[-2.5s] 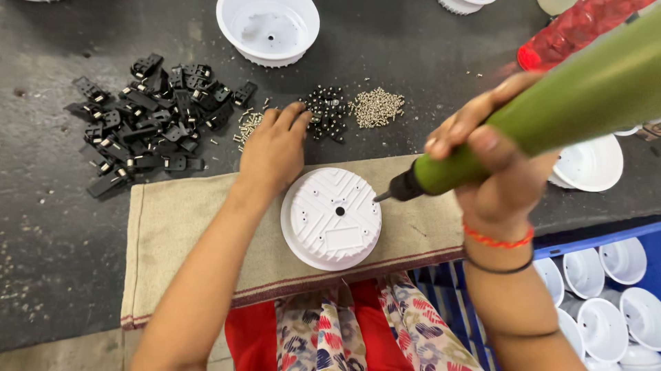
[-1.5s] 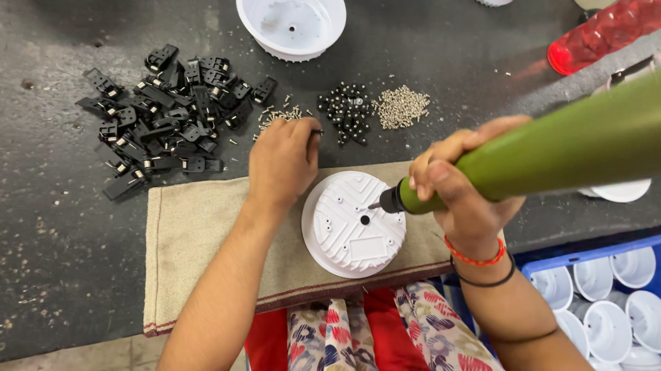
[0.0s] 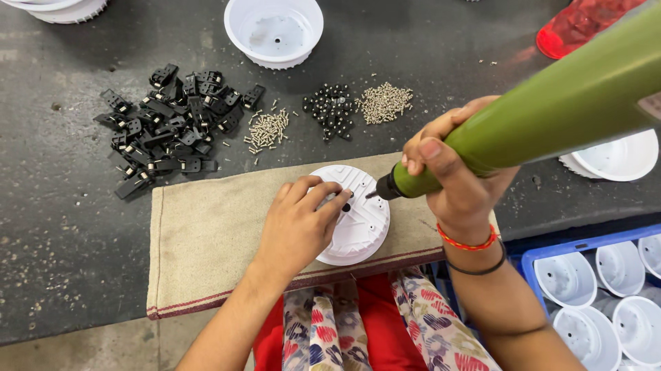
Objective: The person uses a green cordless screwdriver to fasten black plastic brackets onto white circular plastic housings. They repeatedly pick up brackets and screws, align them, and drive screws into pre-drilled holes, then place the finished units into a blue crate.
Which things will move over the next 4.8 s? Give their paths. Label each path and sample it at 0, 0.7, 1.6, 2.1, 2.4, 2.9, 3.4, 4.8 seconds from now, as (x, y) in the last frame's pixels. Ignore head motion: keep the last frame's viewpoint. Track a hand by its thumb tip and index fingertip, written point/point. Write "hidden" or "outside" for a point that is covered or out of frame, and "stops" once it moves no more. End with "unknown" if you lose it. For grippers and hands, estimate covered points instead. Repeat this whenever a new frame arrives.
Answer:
green electric screwdriver: (537, 113) (505, 109) (480, 103) (480, 111) (471, 112) (435, 82) (527, 104) (500, 154)
white round plastic housing: (346, 214) (339, 217) (333, 221) (330, 224) (331, 224) (331, 220) (324, 216) (320, 209)
left hand: (335, 213)/(345, 194) (335, 207)/(336, 200) (325, 211)/(336, 200) (310, 207)/(307, 187) (310, 207)/(308, 188) (307, 208)/(304, 185) (369, 248)/(337, 170) (352, 241)/(339, 169)
right hand: (432, 142)/(462, 121) (398, 139)/(426, 120) (364, 146)/(393, 123) (390, 141)/(417, 119) (383, 142)/(410, 116) (362, 125)/(382, 102) (482, 110)/(496, 92) (384, 186)/(414, 165)

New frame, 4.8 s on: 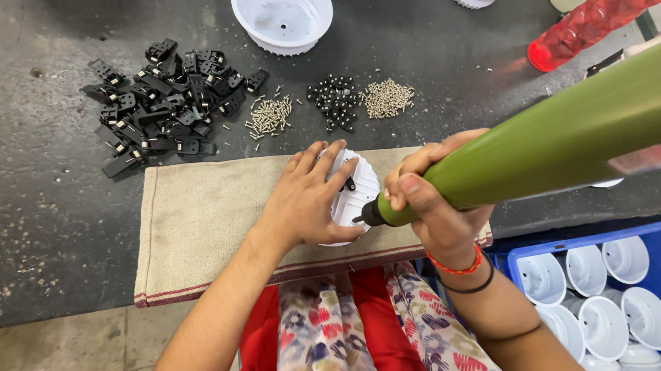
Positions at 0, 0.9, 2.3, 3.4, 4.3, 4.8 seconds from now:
green electric screwdriver: (532, 149) (593, 159) (518, 126) (511, 148) (572, 188) (542, 42)
white round plastic housing: (336, 196) (336, 204) (321, 188) stops
black spring bracket: hidden (190, 151) (339, 206) (339, 208) (386, 280) (316, 284)
left hand: (358, 231)/(350, 158) (201, 169)/(201, 148) (350, 215)/(338, 195) (348, 214)/(336, 195) (406, 303)/(383, 265) (332, 268)/(329, 281)
right hand: (407, 176)/(441, 156) (538, 196)/(518, 160) (397, 156)/(422, 133) (396, 169)/(421, 151) (554, 192)/(579, 149) (360, 302)/(369, 249)

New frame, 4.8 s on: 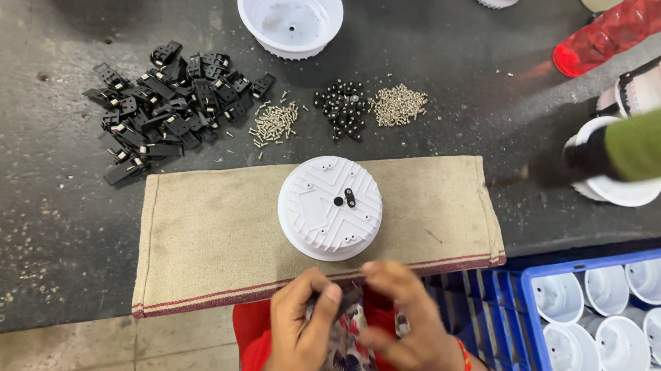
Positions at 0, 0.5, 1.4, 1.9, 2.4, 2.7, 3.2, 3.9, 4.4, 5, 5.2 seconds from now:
black spring bracket: (318, 307) (356, 340) (349, 240) stops
small silver screw: hidden hidden hidden hidden hidden (405, 115) (386, 156) (350, 233) stops
left hand: (335, 290)/(332, 304) (348, 352)/(359, 333) (356, 250)/(327, 255) (349, 245)/(342, 266) (347, 249)/(361, 275) (346, 245)/(356, 274) (349, 247)/(356, 278) stops
right hand: (363, 331)/(374, 274) (376, 348)/(378, 327) (355, 267)/(363, 255) (350, 275)/(361, 265) (422, 126)/(419, 120) (410, 117)/(407, 111) (400, 127)/(401, 126) (358, 232)/(354, 227) (421, 138)/(417, 131) (396, 128)/(399, 125) (394, 127)/(396, 122)

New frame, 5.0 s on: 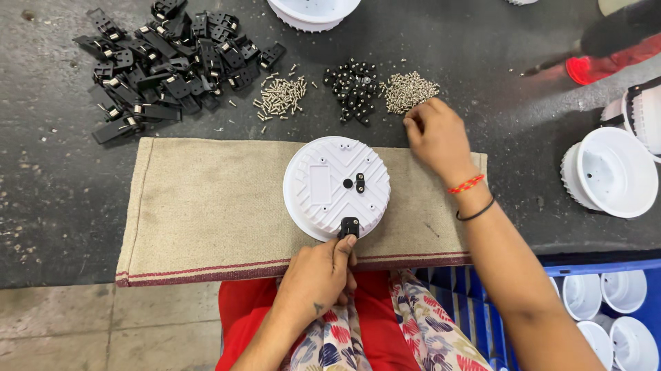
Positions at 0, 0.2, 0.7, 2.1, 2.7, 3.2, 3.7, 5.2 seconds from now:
green electric screwdriver: (615, 34) (615, 34) (615, 34) (615, 34) (615, 34) (615, 34) (615, 34) (519, 209)
black spring bracket: (349, 228) (348, 229) (344, 235) (340, 235) (340, 233) (339, 233) (342, 230) (339, 236)
right hand: (408, 122)/(412, 120) (407, 121)/(411, 117) (348, 232)/(350, 223) (354, 243)/(348, 222) (351, 228)/(352, 218) (354, 238)/(349, 224) (463, 208)/(479, 184) (435, 208)/(474, 189)

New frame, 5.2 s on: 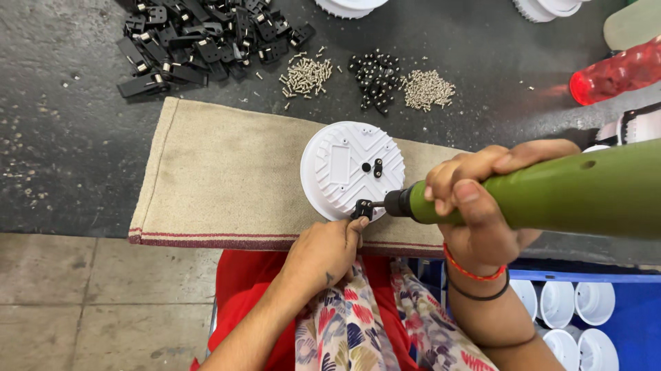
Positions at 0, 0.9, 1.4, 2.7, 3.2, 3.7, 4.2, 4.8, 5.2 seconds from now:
green electric screwdriver: (542, 194) (537, 189) (539, 192) outside outside stops
black spring bracket: (362, 210) (363, 209) (362, 210) (373, 135) stops
left hand: (362, 216)/(353, 252) (363, 215)/(354, 252) (363, 216)/(354, 242) (467, 363)/(462, 353) (315, 272)/(318, 268) (284, 241)/(280, 238) outside outside/(390, 362) (295, 235)/(309, 222)
right hand: (471, 181)/(512, 164) (488, 175)/(526, 153) (449, 176)/(492, 161) (630, 177)/(625, 147) (458, 255)/(460, 221) outside outside outside (596, 309)/(597, 297)

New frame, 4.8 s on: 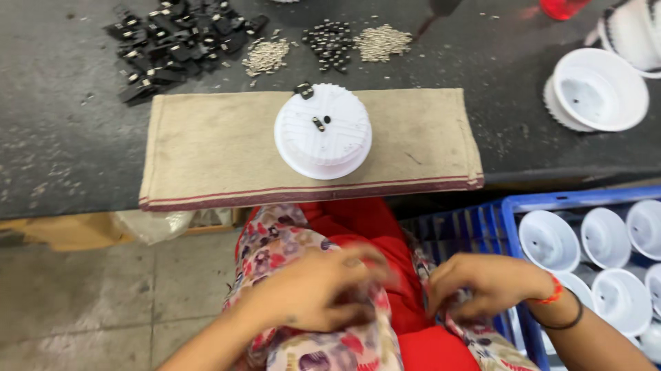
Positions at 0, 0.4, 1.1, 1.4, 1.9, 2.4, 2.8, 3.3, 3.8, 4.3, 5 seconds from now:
green electric screwdriver: (442, 8) (442, 8) (442, 8) (442, 8) (442, 8) (442, 8) (442, 8) (442, 8) outside (467, 66) (461, 75)
left hand: (345, 308)/(363, 279) (272, 188)/(280, 175) (229, 218)/(274, 211) (185, 271)/(161, 255) (166, 231)/(169, 232) (201, 254)/(186, 236) (427, 281)/(434, 276) (322, 197)/(329, 184) (331, 111)/(306, 72) (329, 110)/(322, 74) (318, 104)/(318, 77)
right hand: (460, 312)/(442, 307) (614, 224)/(614, 211) (293, 316)/(257, 285) (344, 273)/(323, 245) (493, 349)/(457, 329) (415, 278)/(416, 274) (389, 162)/(393, 161) outside/(600, 4) outside (407, 61)/(435, 36) (385, 74)/(416, 47)

